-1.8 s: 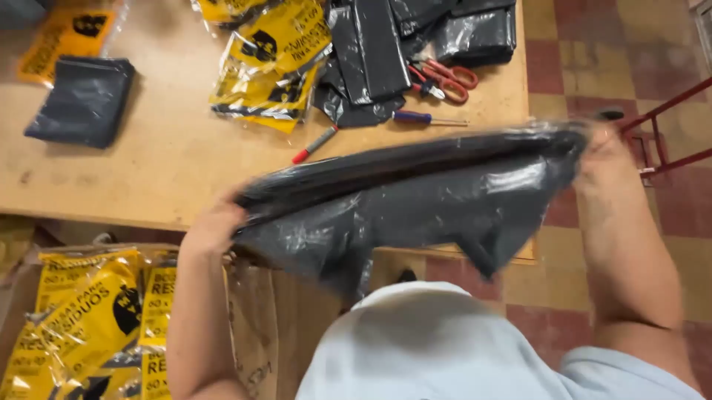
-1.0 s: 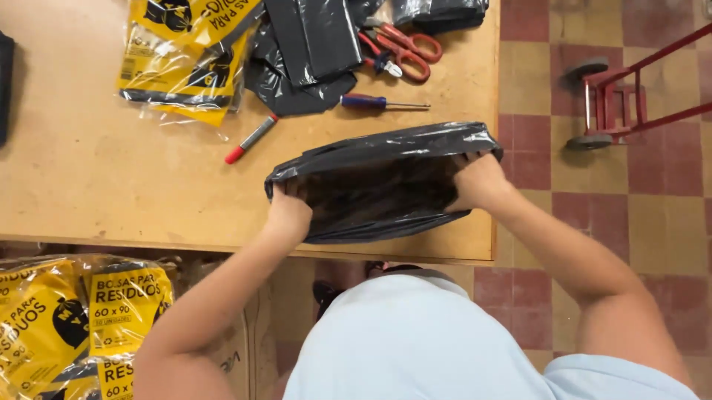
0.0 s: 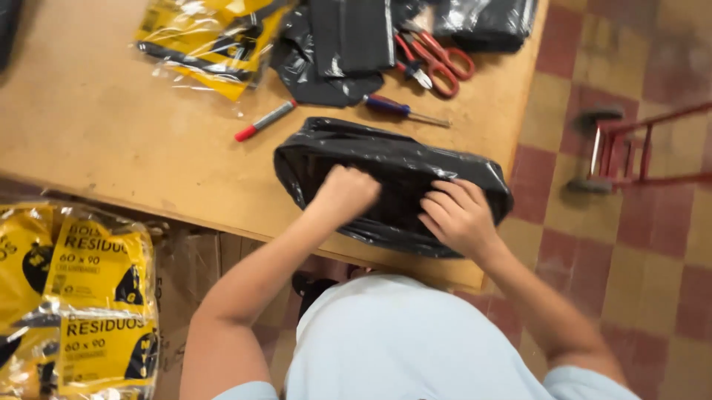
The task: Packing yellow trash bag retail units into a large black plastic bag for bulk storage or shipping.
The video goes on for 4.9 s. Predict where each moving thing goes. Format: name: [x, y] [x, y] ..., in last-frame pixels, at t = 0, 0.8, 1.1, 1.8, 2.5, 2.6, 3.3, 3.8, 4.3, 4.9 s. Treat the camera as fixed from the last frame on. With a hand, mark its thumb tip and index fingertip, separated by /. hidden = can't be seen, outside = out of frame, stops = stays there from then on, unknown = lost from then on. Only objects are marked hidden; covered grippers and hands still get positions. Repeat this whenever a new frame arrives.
large black plastic bag: [392, 187] [392, 151] [398, 154] stops
yellow trash bag pack: [100, 264] [100, 264] [100, 264] [152, 259] [80, 265] [75, 261] [237, 196] [235, 180] [249, 167] [261, 168]
yellow trash bag pack: hidden hidden hidden hidden hidden hidden [101, 267] [101, 267] [101, 267] [151, 254]
left hand: [368, 189]/[368, 190] [241, 234]/[242, 230] [113, 304]/[119, 303] [89, 263]/[84, 257] [68, 281]/[64, 274] [53, 293]/[42, 290] [160, 191]/[158, 184] [205, 167]/[186, 146] [203, 159]/[187, 140] [106, 263]/[94, 265]
right hand: [420, 214]/[423, 203] [418, 180]/[435, 139] [285, 222]/[278, 205] [170, 315]/[171, 301] [168, 307]/[166, 296] [169, 300]/[170, 285] [269, 187]/[268, 185] [212, 212]/[202, 163] [210, 214]/[201, 158] [165, 252]/[158, 229]

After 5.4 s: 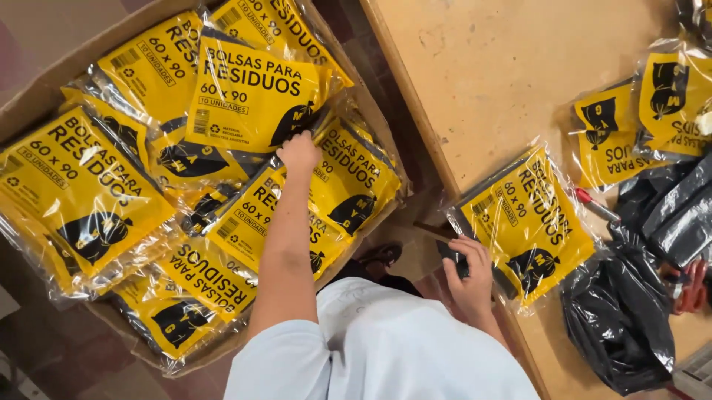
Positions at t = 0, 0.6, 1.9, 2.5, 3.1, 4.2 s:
yellow trash bag pack: [350, 178] [462, 233] [528, 232] [517, 233] [517, 233] hidden
yellow trash bag pack: [273, 222] [273, 222] [273, 222] [284, 211] [279, 239] [556, 251]
left hand: [315, 149]/[308, 140] [439, 263]/[455, 243] [425, 171]/[418, 166] [291, 224]/[286, 232] [241, 200]/[239, 195] [538, 206]/[529, 186]
right hand: [445, 258]/[449, 246] [473, 231]/[486, 231] [571, 283]/[587, 294] [334, 218]/[336, 187] [316, 231]/[293, 207] [578, 290]/[585, 277]

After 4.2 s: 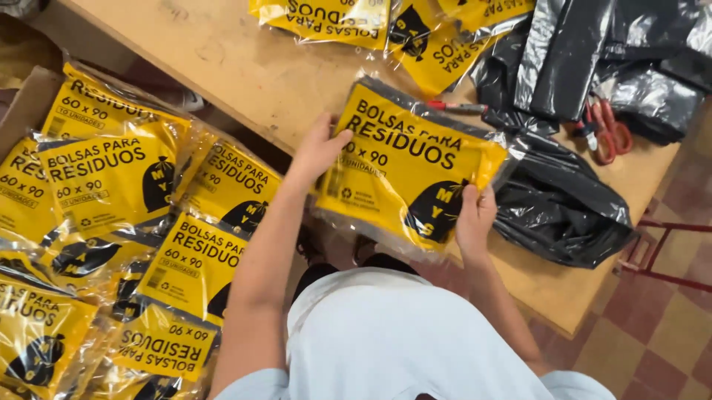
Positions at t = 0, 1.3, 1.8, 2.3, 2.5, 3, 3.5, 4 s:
yellow trash bag pack: [409, 167] [353, 177] stops
yellow trash bag pack: [200, 267] [193, 290] [182, 312] [105, 330] [117, 332] [134, 337] [67, 352] [260, 190]
left hand: [356, 137]/[347, 124] [185, 273]/[189, 255] [177, 297]/[183, 284] [109, 356]/[101, 359] [162, 348]/[170, 356] [174, 344]/[203, 345] [120, 346]/[106, 340] [226, 233]/[205, 193]
right hand: [471, 189]/[475, 174] [342, 191]/[334, 174] [283, 228]/[269, 220] [235, 267]/[231, 244] [177, 276]/[194, 259] [178, 277]/[178, 260] [147, 279]/[149, 248] [367, 154]/[361, 138]

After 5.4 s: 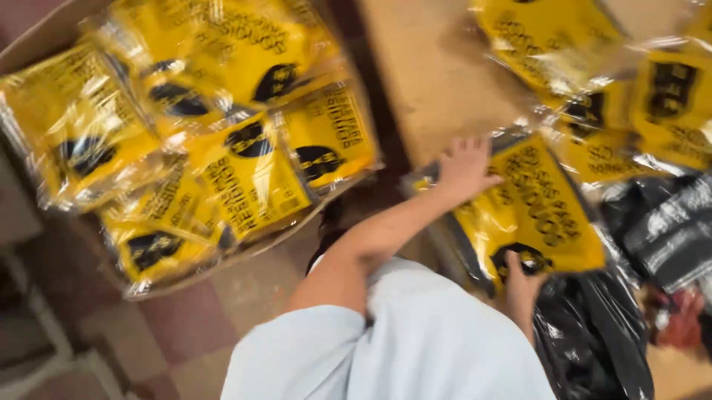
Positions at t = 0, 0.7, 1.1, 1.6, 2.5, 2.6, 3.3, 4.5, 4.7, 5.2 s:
yellow trash bag pack: [250, 176] [223, 177] [163, 175] [186, 182] [211, 171] stops
yellow trash bag pack: hidden hidden [199, 204] [199, 204] [243, 196] [255, 198] [259, 194] [408, 201] [538, 249] [555, 248]
left hand: [500, 183]/[485, 138] [228, 195]/[224, 193] [165, 212]/[143, 226] [192, 219]/[180, 224] [186, 210]/[184, 219] [185, 208]/[167, 213] [252, 203]/[251, 204] [346, 194]/[362, 167] [446, 202]/[454, 175] [491, 212]/[487, 184]
right hand: [494, 235]/[540, 255] [336, 191]/[340, 160] [303, 194]/[295, 168] [294, 197]/[286, 178] [273, 214]/[284, 198] [277, 210]/[292, 196] [273, 211]/[282, 212] [446, 249]/[473, 228] [569, 289]/[598, 276] [574, 294]/[597, 293]

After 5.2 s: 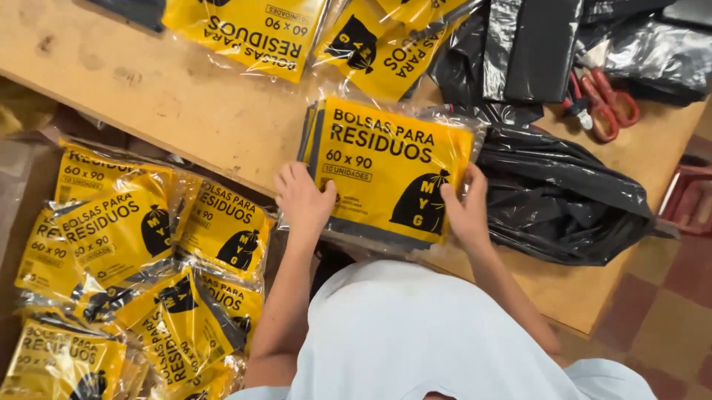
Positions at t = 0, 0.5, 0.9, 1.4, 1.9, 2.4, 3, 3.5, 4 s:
yellow trash bag pack: [387, 170] [379, 177] [378, 179] [369, 178] [370, 188] [360, 193] [471, 230] [554, 263] [559, 258]
left hand: [330, 186]/[308, 169] [331, 179]/[300, 154] [312, 246]/[317, 268] [310, 218]/[303, 255] [337, 169]/[308, 156] [333, 188]/[310, 175] [413, 233]/[389, 212] [550, 252]/[513, 233] [528, 228]/[504, 218]
right hand: [441, 186]/[465, 165] [411, 198]/[435, 185] [350, 127]/[376, 98] [309, 127]/[335, 109] [410, 206]/[435, 217] [380, 208]/[397, 199] [565, 307]/[536, 247] [578, 281]/[581, 266] [572, 276]/[574, 261]

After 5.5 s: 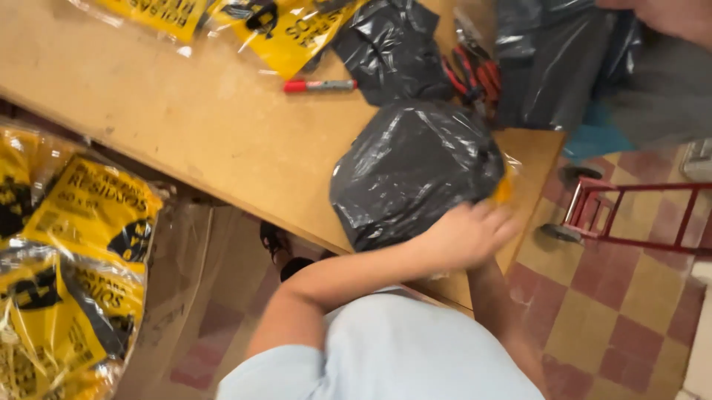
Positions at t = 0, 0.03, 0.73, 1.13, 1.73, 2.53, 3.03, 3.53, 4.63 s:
large black plastic bag: [412, 172] [412, 173] [367, 166] [402, 174] [464, 190] [473, 168] [441, 167] [455, 188] [309, 208]
yellow trash bag pack: [501, 187] [495, 190] [421, 187] [430, 185] [441, 181] [405, 159] [421, 169] stops
left hand: [494, 233]/[494, 231] [487, 253]/[484, 253] [395, 280]/[391, 278] [431, 268]/[422, 264] [450, 286]/[431, 277] [436, 204]/[460, 171] [399, 192]/[365, 155] [370, 154]/[358, 156] [87, 290]/[83, 288]
right hand: [443, 209]/[444, 209] [441, 207]/[442, 207] [413, 195]/[427, 186] [431, 237]/[452, 236] [491, 168]/[505, 183] [548, 130]/[544, 151] [457, 263]/[464, 222] [509, 226]/[511, 226] [245, 245]/[234, 251]

